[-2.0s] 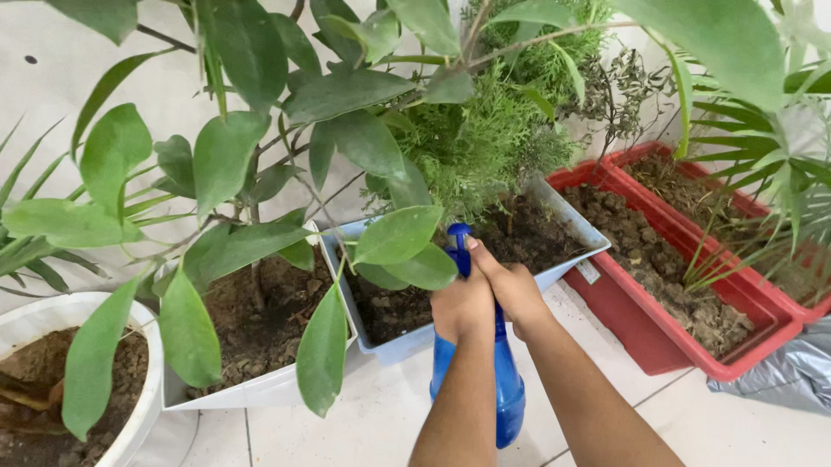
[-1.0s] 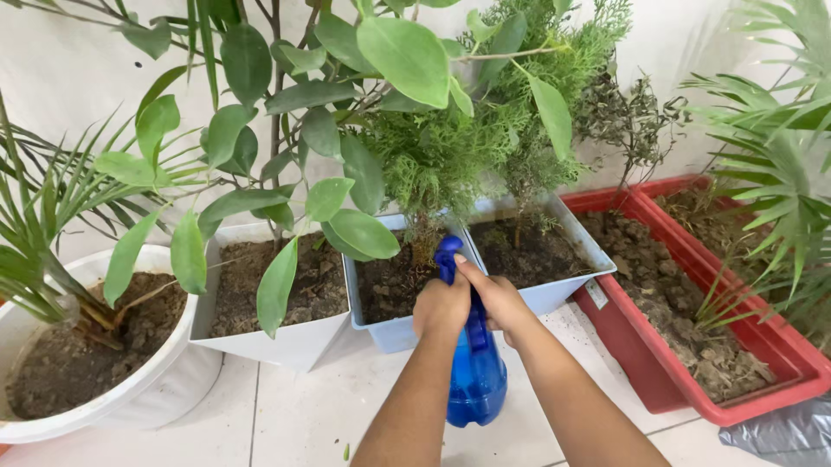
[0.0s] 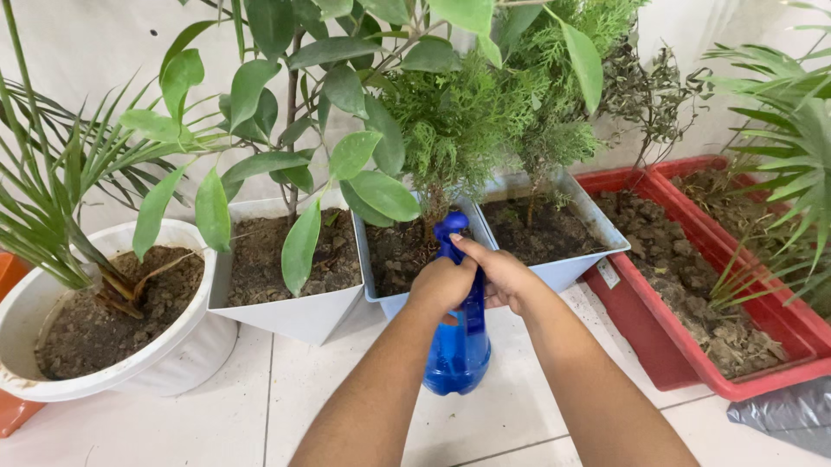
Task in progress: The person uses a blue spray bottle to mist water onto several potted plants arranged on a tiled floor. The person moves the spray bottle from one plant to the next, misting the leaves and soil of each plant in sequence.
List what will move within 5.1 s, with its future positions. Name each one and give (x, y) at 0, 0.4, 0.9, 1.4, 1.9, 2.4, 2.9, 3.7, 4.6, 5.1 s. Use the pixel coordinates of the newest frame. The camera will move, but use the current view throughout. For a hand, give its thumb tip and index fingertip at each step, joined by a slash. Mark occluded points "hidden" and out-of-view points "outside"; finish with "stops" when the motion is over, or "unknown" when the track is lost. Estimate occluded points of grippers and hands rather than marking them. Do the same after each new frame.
left hand: (474, 256)/(465, 285) (454, 251)/(429, 248) (452, 223)/(431, 257) (470, 216)/(459, 269) (455, 212)/(445, 267) (452, 214)/(441, 264) (452, 223)/(446, 266) (460, 236)/(442, 254) (458, 239)/(447, 262) (449, 234)/(436, 254)
right hand: (457, 239)/(457, 268) (454, 255)/(452, 277) (458, 240)/(440, 258) (477, 224)/(461, 256) (460, 225)/(445, 252) (461, 224)/(444, 248) (457, 215)/(442, 244) (457, 225)/(449, 245) (459, 230)/(452, 248) (449, 227)/(441, 253)

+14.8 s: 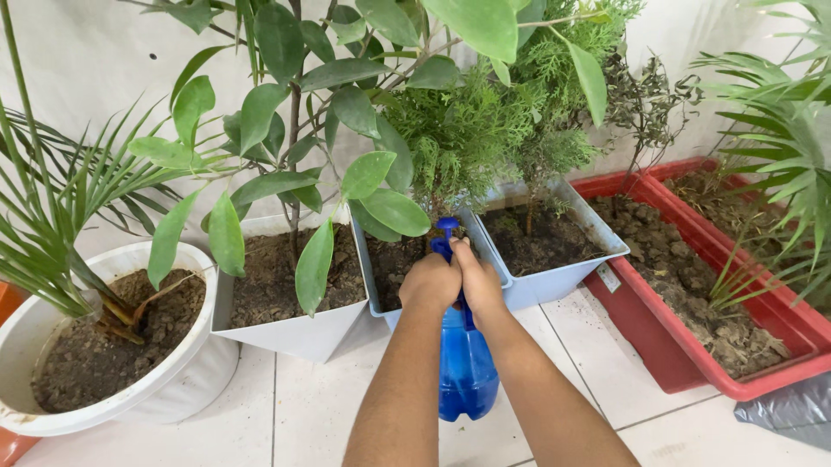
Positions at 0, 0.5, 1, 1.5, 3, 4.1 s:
right hand: (457, 241)/(448, 262) (457, 242)/(451, 265) (448, 242)/(438, 254) (453, 243)/(445, 262) (451, 235)/(444, 241) (459, 242)/(449, 258)

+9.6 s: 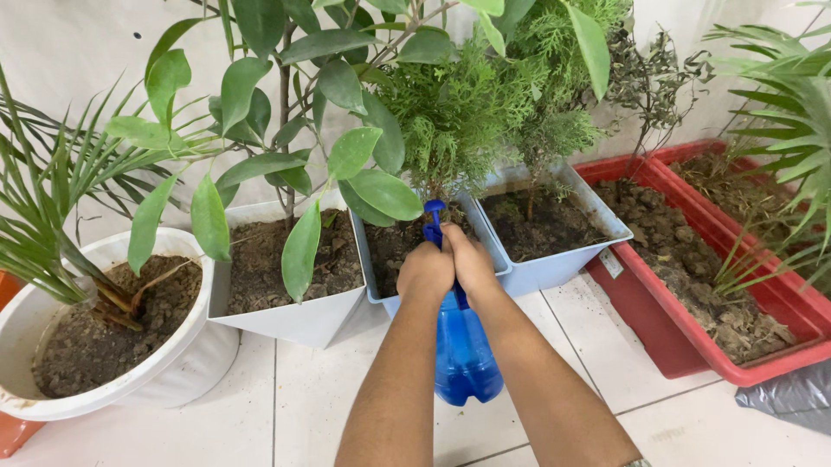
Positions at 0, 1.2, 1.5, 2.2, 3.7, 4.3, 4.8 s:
blue spray bottle: (458, 313) (465, 312) (473, 304) (516, 296) (584, 295) (554, 288) (584, 284)
left hand: (446, 236)/(437, 255) (458, 231)/(445, 254) (468, 227)/(453, 250) (522, 215)/(503, 237) (583, 236)/(573, 269) (570, 224)/(551, 259) (598, 222)/(558, 249)
right hand: (448, 227)/(445, 252) (460, 223)/(451, 235) (470, 222)/(457, 239) (522, 206)/(504, 227) (595, 229)/(576, 253) (581, 222)/(556, 246) (605, 226)/(582, 236)

